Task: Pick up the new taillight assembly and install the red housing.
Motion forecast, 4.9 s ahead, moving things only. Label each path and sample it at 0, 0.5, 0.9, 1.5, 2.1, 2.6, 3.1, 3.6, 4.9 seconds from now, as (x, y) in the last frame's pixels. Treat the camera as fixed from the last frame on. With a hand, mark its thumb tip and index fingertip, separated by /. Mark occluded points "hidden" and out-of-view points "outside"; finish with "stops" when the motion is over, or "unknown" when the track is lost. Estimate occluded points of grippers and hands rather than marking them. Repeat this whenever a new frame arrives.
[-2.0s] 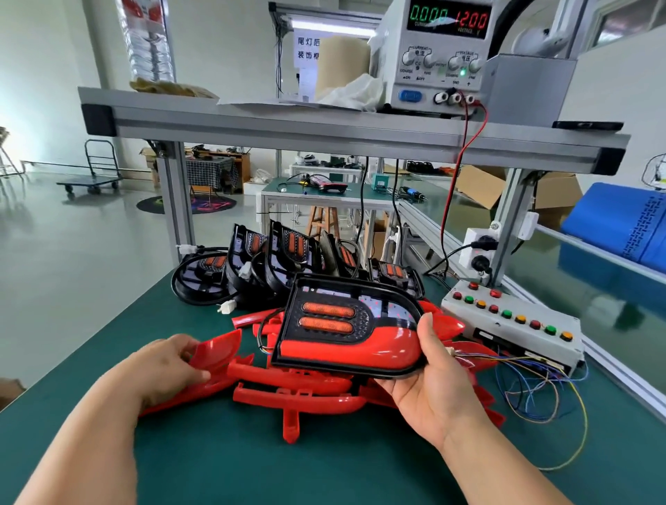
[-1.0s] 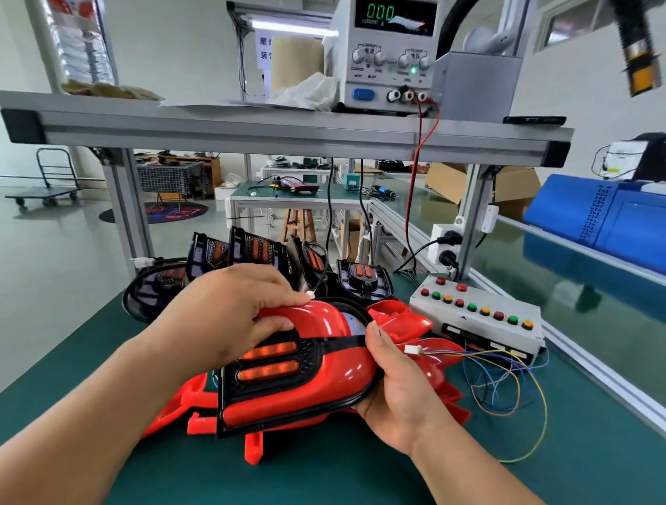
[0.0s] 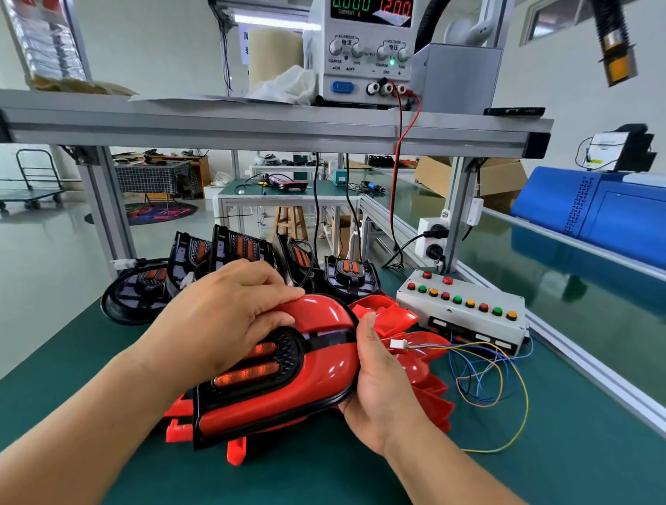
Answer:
red and black taillight assembly: (279, 368) (281, 368) (281, 367) (292, 350) (292, 359) (291, 358) (293, 350) (289, 362) (295, 397)
curved red housing piece: (307, 313) (311, 314) (315, 314) (303, 306) (298, 315) (296, 314) (298, 308) (295, 319) (302, 342)
left hand: (296, 316)/(305, 290) (297, 317)/(304, 293) (293, 314)/(305, 296) (240, 285)/(252, 269) (247, 311)/(251, 308) (249, 303)/(254, 304) (222, 293)/(256, 304) (239, 301)/(259, 314) (222, 321)/(251, 321)
right hand: (362, 312)/(318, 315) (365, 311)/(323, 314) (365, 310)/(324, 314) (360, 309)/(331, 301) (348, 311)/(324, 307) (349, 306)/(326, 309) (354, 305)/(321, 310) (331, 331)/(320, 316) (377, 326)/(354, 349)

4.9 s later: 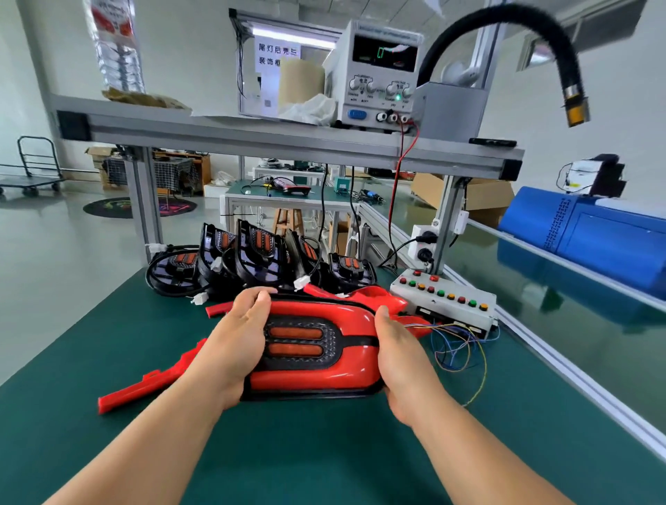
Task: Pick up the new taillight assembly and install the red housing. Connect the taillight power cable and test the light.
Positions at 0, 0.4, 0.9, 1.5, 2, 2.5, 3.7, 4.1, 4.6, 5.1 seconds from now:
red and black taillight assembly: (314, 348) (320, 403) stops
curved red housing piece: (318, 311) (326, 363) (328, 370) stops
white test connector with colored wires: (393, 323) (393, 323) (393, 324) (395, 326) (389, 301) (374, 292) (365, 302) (373, 296) (372, 298) (364, 306)
left hand: (262, 289)/(283, 290) (270, 341)/(289, 343) (247, 299)/(259, 299) (257, 309)/(252, 315) (258, 272)/(247, 284) (335, 270)/(351, 263) (355, 285)/(354, 304) (354, 296)/(358, 286) (355, 305)/(357, 274) (362, 313)/(362, 292)
right hand: (378, 300)/(358, 319) (384, 352)/(380, 394) (397, 307)/(395, 329) (397, 323)/(408, 323) (389, 296)/(399, 315) (384, 295)/(382, 308) (372, 301)/(369, 307) (381, 297)/(376, 308) (379, 300)/(373, 306) (370, 304)/(370, 320)

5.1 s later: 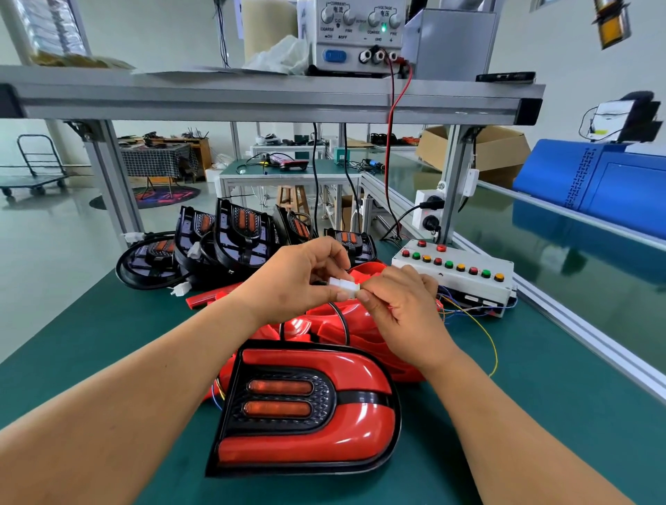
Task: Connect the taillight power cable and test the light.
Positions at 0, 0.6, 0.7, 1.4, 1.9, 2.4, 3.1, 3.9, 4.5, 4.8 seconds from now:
red and black taillight assembly: (305, 406) (305, 406) (305, 406) (296, 366) (296, 367) (298, 363) stops
curved red housing piece: (316, 363) (316, 363) (316, 363) (303, 327) (305, 329) (305, 325) stops
white test connector with colored wires: (352, 287) (337, 304) (338, 307) (333, 301) (329, 297) stops
left hand: (350, 295)/(349, 271) (326, 307)/(328, 271) (289, 287)/(293, 271) (273, 447)/(255, 293) (268, 442)/(234, 290) (273, 431)/(244, 292) (275, 432)/(250, 296) (271, 432)/(250, 301) stops
right hand: (360, 285)/(363, 302) (347, 297)/(353, 311) (350, 300)/(353, 310) (358, 290)/(350, 283) (372, 266)/(402, 259) (366, 265)/(396, 259) (377, 262)/(415, 261) (379, 262)/(415, 264) (418, 273)/(471, 273) (417, 270)/(470, 275)

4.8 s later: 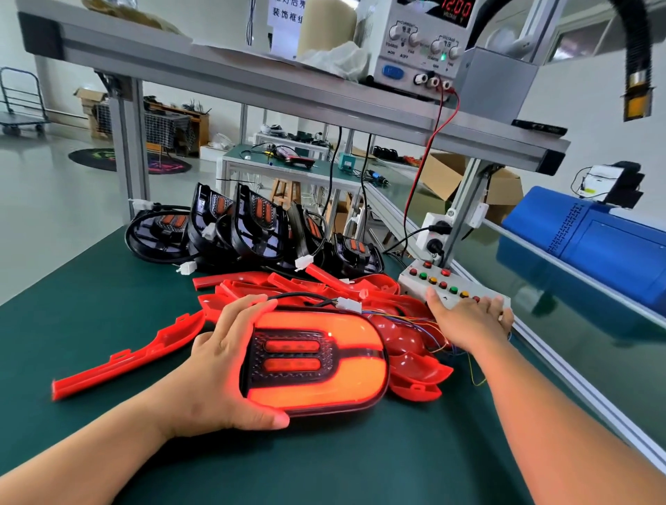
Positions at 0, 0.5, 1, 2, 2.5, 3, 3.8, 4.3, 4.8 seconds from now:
right hand: (427, 290)/(471, 304) (427, 292)/(471, 302) (429, 294)/(473, 304) (407, 291)/(427, 300) (408, 292)/(427, 288) (407, 292)/(425, 290) (398, 284)/(413, 304) (393, 287)/(411, 284) (394, 287)/(409, 280)

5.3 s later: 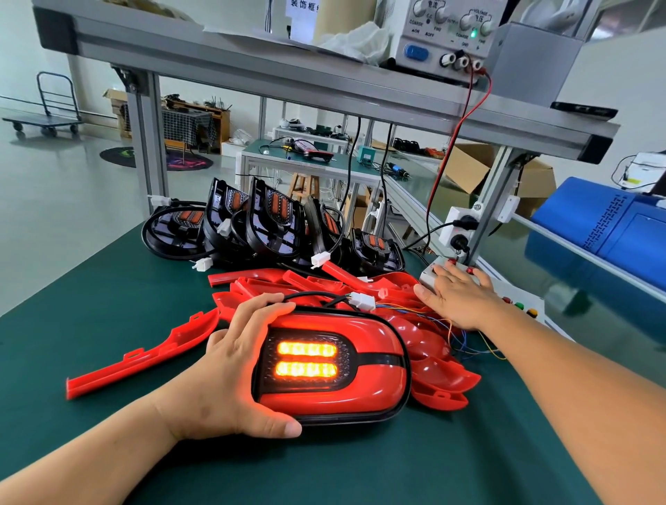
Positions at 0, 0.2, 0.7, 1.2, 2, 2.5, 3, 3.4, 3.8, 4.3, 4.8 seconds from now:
red and black taillight assembly: (327, 365) (327, 364) (327, 362) (331, 367) (331, 367) (331, 367) (331, 367) (331, 362) (331, 368) (323, 306) (298, 301)
curved red housing piece: (334, 325) (334, 324) (334, 324) (339, 327) (339, 327) (339, 327) (339, 327) (325, 322) (324, 324) (344, 262) (331, 253)
white test connector with colored wires: (367, 302) (367, 302) (367, 302) (367, 302) (377, 289) (381, 288) (385, 304) hidden hidden hidden hidden
left hand: (303, 440)/(298, 303) (303, 443)/(300, 306) (304, 425)/(289, 287) (272, 339)/(272, 280) (372, 297)/(376, 284) (380, 293)/(383, 285) (342, 260)/(355, 244) (251, 246)/(246, 249) (217, 277)/(216, 279) (212, 253)/(222, 244) (188, 268)/(177, 262)
right hand: (416, 287)/(430, 279) (418, 287)/(433, 286) (419, 288)/(428, 297) (405, 306)/(391, 298) (375, 298)/(375, 292) (368, 293)/(393, 304) (385, 294)/(383, 274) (333, 332)/(348, 299) (331, 336)/(340, 281) (346, 282)/(343, 262) (330, 284)/(326, 269)

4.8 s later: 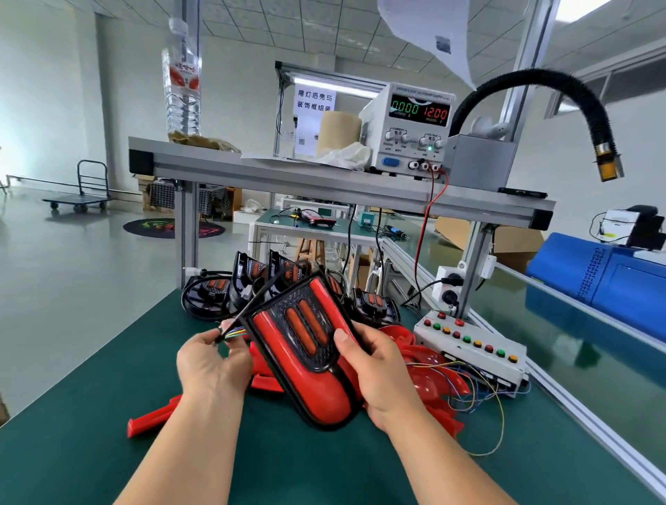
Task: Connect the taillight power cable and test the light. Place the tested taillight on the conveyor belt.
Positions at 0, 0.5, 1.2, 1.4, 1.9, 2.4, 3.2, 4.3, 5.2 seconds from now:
red and black taillight assembly: (309, 349) (318, 306) (512, 286) (616, 271) (642, 323) (635, 291) (613, 292) outside outside
curved red housing piece: (333, 310) (349, 280) (539, 294) (644, 281) (662, 327) (657, 300) (636, 303) outside outside
left hand: (224, 326)/(215, 322) (286, 299)/(321, 295) (471, 257)/(497, 280) (562, 247)/(607, 269) (616, 307)/(635, 316) (603, 269)/(624, 285) (587, 273)/(588, 284) outside outside
right hand: (333, 334)/(329, 323) (342, 283)/(345, 289) (551, 296)/(513, 297) outside/(654, 292) outside/(635, 361) (634, 370)/(625, 371) (644, 317)/(623, 303) outside outside

